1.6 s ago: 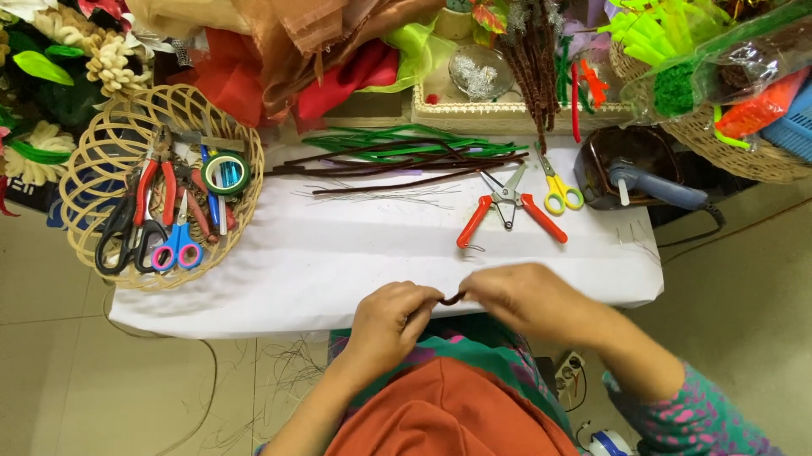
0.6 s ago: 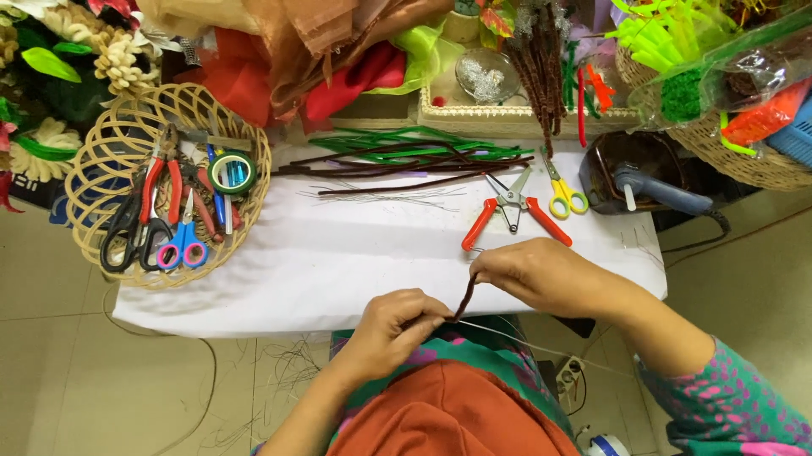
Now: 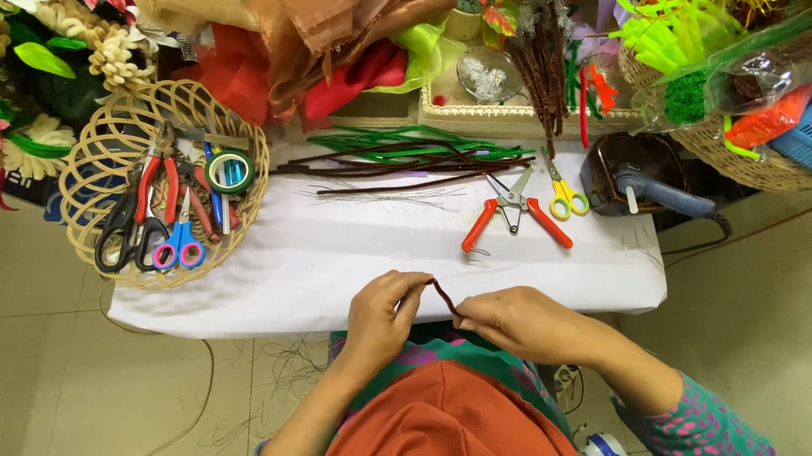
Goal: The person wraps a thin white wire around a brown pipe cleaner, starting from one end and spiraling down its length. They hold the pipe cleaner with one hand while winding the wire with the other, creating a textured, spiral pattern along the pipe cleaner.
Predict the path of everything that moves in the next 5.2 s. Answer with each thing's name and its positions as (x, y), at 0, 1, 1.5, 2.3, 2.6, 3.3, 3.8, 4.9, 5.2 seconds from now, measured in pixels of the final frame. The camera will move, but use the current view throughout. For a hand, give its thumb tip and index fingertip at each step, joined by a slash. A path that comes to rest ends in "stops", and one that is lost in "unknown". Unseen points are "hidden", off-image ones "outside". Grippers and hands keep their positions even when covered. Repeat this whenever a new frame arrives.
brown pipe cleaner: (440, 290) (461, 298) (435, 277) (459, 284) (461, 282) (458, 281) (463, 280) (454, 295) (449, 282)
thin white wire: (501, 263) hidden hidden (546, 256) (549, 258) (558, 263) (565, 266) (512, 343) (511, 340)
left hand: (420, 287)/(432, 282) (432, 308)/(450, 307) (414, 279)/(425, 276) (432, 304)/(451, 289) (436, 302)/(453, 284) (428, 296)/(437, 288) (455, 290)/(459, 287) (448, 315)/(458, 324) (439, 294)/(450, 295)
right hand: (467, 325)/(458, 324) (480, 269)/(469, 268) (463, 313)/(452, 324) (471, 255)/(470, 260) (471, 251)/(470, 250) (475, 244)/(476, 245) (473, 257)/(472, 257) (467, 271)/(449, 275) (467, 275)/(458, 277)

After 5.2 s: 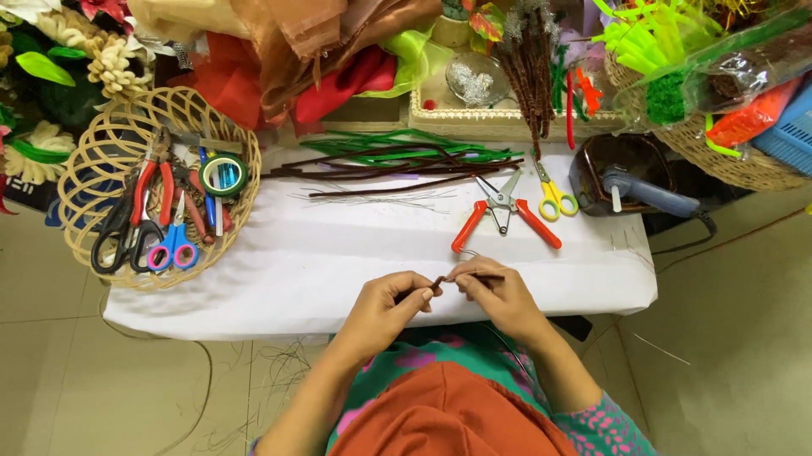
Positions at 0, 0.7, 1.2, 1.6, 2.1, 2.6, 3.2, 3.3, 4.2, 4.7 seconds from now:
brown pipe cleaner: (439, 281) (454, 289) (459, 280) (433, 263) (431, 284) (443, 287) (436, 278) (438, 283) (447, 296) (451, 297)
thin white wire: (500, 338) (504, 334) (500, 330) (506, 302) (514, 269) (518, 291) (522, 319) (527, 327) hidden hidden
left hand: (428, 293)/(440, 294) (440, 301)/(448, 300) (438, 295)/(451, 292) (411, 270)/(424, 257) (413, 282)/(428, 275) (438, 302)/(437, 302) (432, 298)/(434, 308) (437, 303)/(436, 316) (431, 293)/(438, 288) (439, 298)/(453, 285)
right hand: (458, 275)/(448, 277) (462, 258)/(464, 259) (459, 278)/(466, 273) (458, 306)/(457, 297) (447, 294)/(445, 293) (455, 271)/(459, 270) (458, 289)/(451, 249) (466, 279)/(451, 261) (464, 290)/(457, 292) (459, 276)/(466, 282)

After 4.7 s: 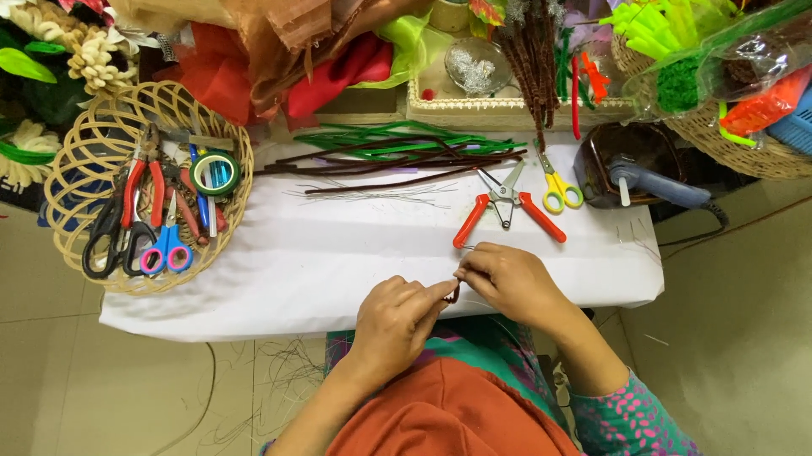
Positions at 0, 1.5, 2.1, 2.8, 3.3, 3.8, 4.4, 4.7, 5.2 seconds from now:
brown pipe cleaner: (453, 296) (437, 292) (410, 257) (428, 274) (436, 283) (443, 281) (426, 273) (437, 285) (426, 290)
left hand: (440, 299)/(455, 285) (424, 293)/(430, 293) (416, 280)/(413, 292) (421, 283)/(429, 291) (420, 280)/(430, 272) (441, 296)/(431, 303) (431, 291)/(430, 305) (430, 298)/(437, 303) (411, 283)/(422, 272)
right hand: (460, 274)/(468, 279) (449, 289)/(452, 287) (462, 273)/(457, 252) (448, 263)/(439, 261) (454, 294)/(450, 291) (453, 259)/(451, 249) (450, 285)/(447, 249) (444, 275)/(432, 266) (442, 310)/(441, 305)

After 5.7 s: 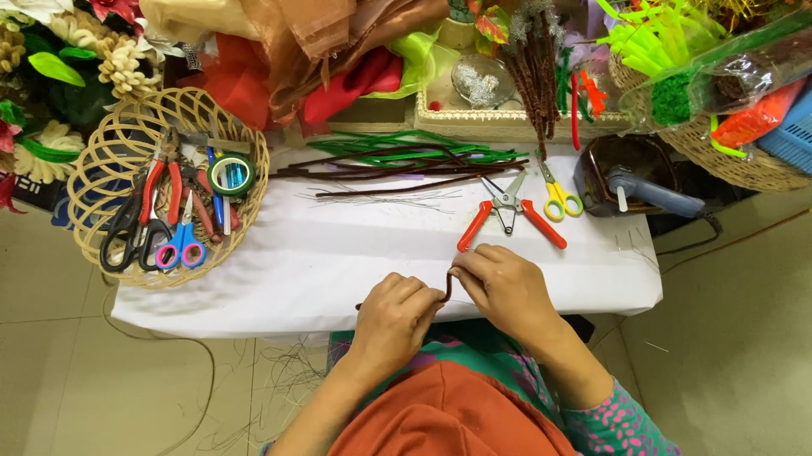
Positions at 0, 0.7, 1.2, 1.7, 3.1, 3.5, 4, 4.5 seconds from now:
brown pipe cleaner: (448, 289) (421, 274) (429, 279) (446, 286) (442, 279) (442, 274) (436, 274) (437, 286)
thin white wire: hidden hidden (497, 256) hidden hidden hidden (509, 305) (506, 279)
left hand: (437, 301)/(442, 299) (408, 275)/(420, 268) (421, 279)/(435, 275) (439, 296)/(443, 293) (428, 283)/(436, 277) (442, 288)/(437, 294) (435, 287)/(433, 299) (427, 281)/(434, 282)
right hand: (455, 268)/(455, 266) (463, 324)/(457, 312) (434, 298)/(430, 290) (442, 263)/(442, 263) (456, 277)/(454, 275) (456, 263)/(455, 258) (460, 297)/(456, 280) (451, 299)/(446, 297)

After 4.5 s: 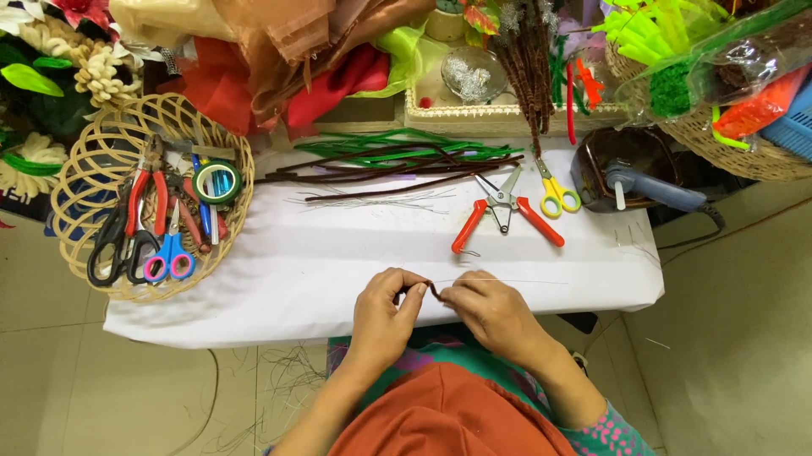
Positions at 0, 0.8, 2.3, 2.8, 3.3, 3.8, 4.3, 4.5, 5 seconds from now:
brown pipe cleaner: (431, 288) (454, 299) (442, 291) (426, 278) (433, 290) (432, 290) (431, 294) (430, 289) (420, 278)
thin white wire: (502, 280) (504, 331) hidden hidden hidden hidden hidden hidden hidden
left hand: (421, 283)/(428, 285) (440, 297)/(452, 295) (440, 303)/(439, 302) (425, 289)/(425, 294) (429, 288)/(434, 283) (425, 286)/(428, 293) (420, 285)/(427, 291) (425, 288)/(433, 291) (425, 285)/(428, 283)
right hand: (446, 301)/(441, 299) (464, 294)/(466, 301) (438, 266)/(439, 270) (444, 282)/(430, 271) (444, 293)/(444, 295) (434, 298)/(442, 291) (437, 295)/(444, 291) (437, 289)/(443, 288) (432, 272)/(443, 275)

